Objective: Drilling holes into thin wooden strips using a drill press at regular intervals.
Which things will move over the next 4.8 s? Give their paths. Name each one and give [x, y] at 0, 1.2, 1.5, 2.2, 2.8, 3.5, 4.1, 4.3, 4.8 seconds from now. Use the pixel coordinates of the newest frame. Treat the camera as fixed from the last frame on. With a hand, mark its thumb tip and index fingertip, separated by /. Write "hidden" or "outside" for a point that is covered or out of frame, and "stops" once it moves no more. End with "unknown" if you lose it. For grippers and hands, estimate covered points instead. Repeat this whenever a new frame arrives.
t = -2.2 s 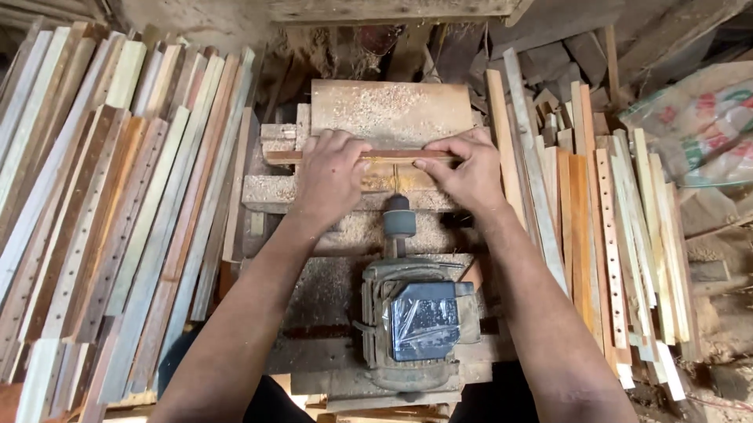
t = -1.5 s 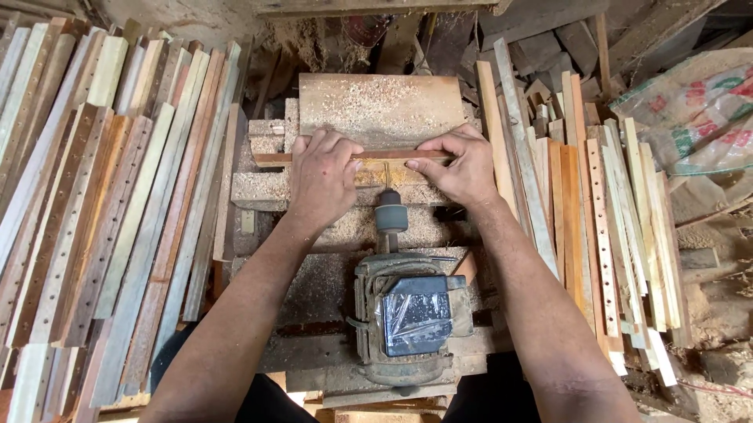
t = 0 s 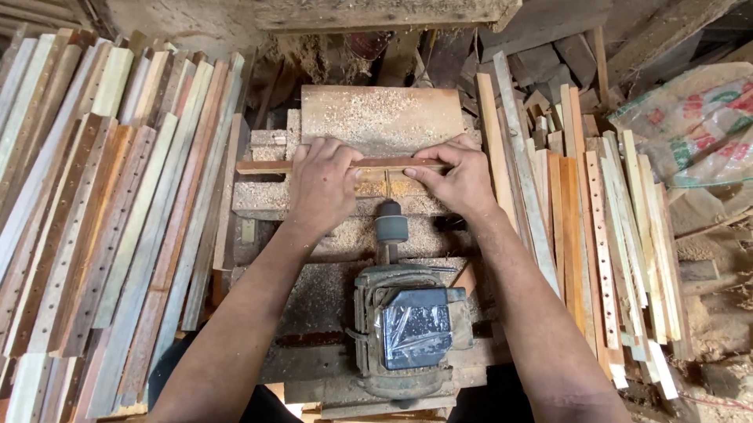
yellow-brown wooden strip: [348, 165] [336, 162] [331, 166] [328, 177] [308, 166] [308, 172] [293, 162] [290, 165] [289, 170]

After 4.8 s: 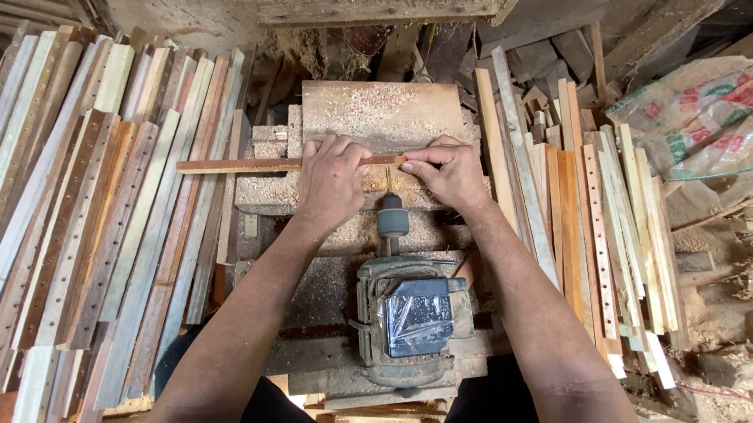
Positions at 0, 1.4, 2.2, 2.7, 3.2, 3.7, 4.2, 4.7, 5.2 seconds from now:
yellow-brown wooden strip: [291, 165] [158, 202] [94, 238] stops
pale white wooden strip with a brown side: hidden hidden hidden hidden hidden [651, 272] [644, 252] [467, 169] [495, 145]
left hand: [361, 165]/[367, 161] [165, 239]/[141, 223] [166, 226]/[142, 206] [541, 220]/[545, 192] [610, 279]/[622, 251] [608, 281]/[610, 258] [635, 255]/[688, 211] [480, 184]/[483, 170] [369, 153]/[365, 126]
right hand: [402, 164]/[402, 154] [163, 183]/[185, 191] [192, 200]/[202, 201] [544, 214]/[543, 209] [631, 264]/[641, 269] [626, 283]/[652, 282] [654, 277]/[663, 271] [525, 164]/[525, 164] [449, 131]/[447, 103]

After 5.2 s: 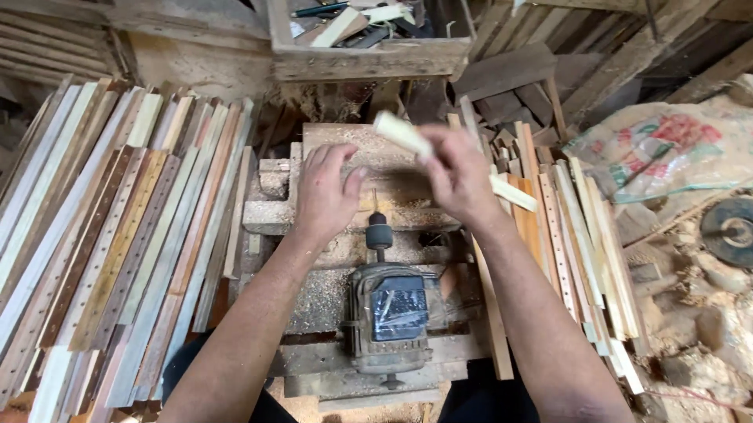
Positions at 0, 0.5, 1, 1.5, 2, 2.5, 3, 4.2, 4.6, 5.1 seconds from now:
pale white wooden strip with a brown side: [456, 162] [436, 183] [440, 177] [439, 179] [439, 182] [429, 179] [426, 180] [414, 180] [412, 182] [400, 179]
left hand: [361, 172]/[358, 151] [355, 186]/[359, 167] [361, 185]/[364, 181] [360, 185]/[365, 182] [359, 187]/[364, 185] [347, 185]/[355, 173] [355, 186]/[359, 181] [353, 184]/[355, 180] [352, 187]/[354, 182] [352, 183]/[355, 176]
right hand: [422, 153]/[420, 132] [392, 190]/[387, 176] [391, 186]/[398, 175] [389, 185]/[396, 175] [388, 187]/[396, 179] [395, 187]/[402, 176] stops

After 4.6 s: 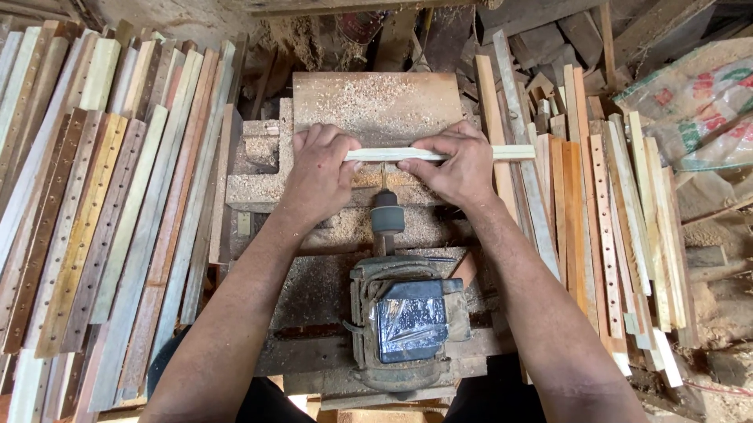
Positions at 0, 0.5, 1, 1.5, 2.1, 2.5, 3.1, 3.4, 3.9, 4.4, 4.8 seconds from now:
pale white wooden strip with a brown side: [431, 153] [415, 148] [414, 151] [413, 154] [397, 150] [397, 154] [378, 149] [377, 151] [377, 157] [362, 149] [358, 151]

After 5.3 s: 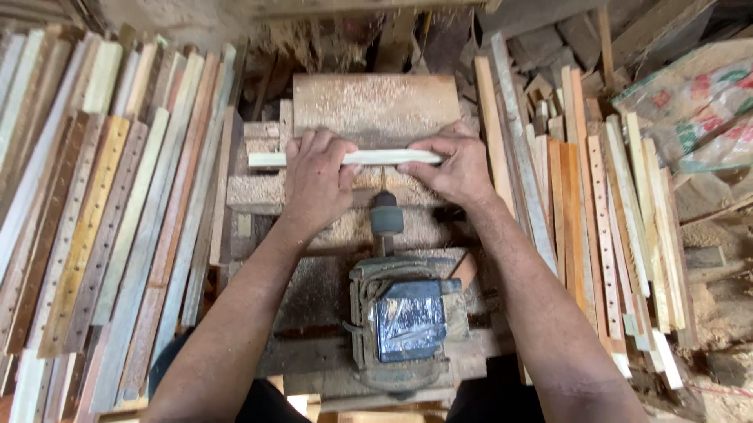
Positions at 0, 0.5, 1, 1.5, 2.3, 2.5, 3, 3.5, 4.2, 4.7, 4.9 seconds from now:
pale white wooden strip with a brown side: [356, 157] [341, 151] [338, 155] [327, 152] [321, 156] [321, 158] [302, 154] [302, 157] [285, 153] stops
left hand: [355, 167]/[354, 156] [357, 157]/[357, 146] [356, 160]/[357, 151] [343, 156]/[343, 148] [359, 160]/[358, 152] stops
right hand: [401, 163]/[409, 150] [400, 162]/[408, 147] [397, 160]/[406, 146] [400, 161]/[411, 134] [400, 162]/[406, 145] [402, 163]/[408, 147] [401, 159]/[405, 143] [402, 161]/[406, 148] [395, 158]/[394, 142] stops

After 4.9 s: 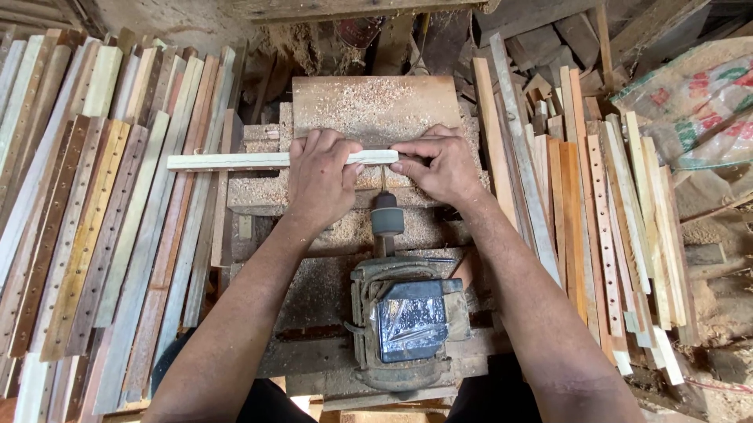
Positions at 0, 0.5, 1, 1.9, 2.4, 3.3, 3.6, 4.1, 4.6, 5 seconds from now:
pale white wooden strip with a brown side: [282, 160] [283, 160] [325, 141] [416, 151] [457, 150] [462, 156] [462, 157] [463, 158] [463, 162] [461, 169]
left hand: [359, 163]/[359, 154] [360, 166]/[360, 157] [331, 160]/[322, 139] [330, 164]/[350, 144] [363, 158]/[367, 148] [366, 163]/[371, 154] [366, 163]/[370, 157] [367, 166]/[370, 158] [365, 168]/[369, 160] [365, 181]/[370, 168]
right hand: [393, 163]/[393, 147] [394, 167]/[394, 151] [420, 128]/[416, 137] [399, 154]/[407, 143] [397, 158]/[415, 147] [400, 157]/[419, 154] [399, 159]/[419, 155] [400, 161]/[420, 157] [398, 163]/[420, 159] [402, 178]/[420, 166]

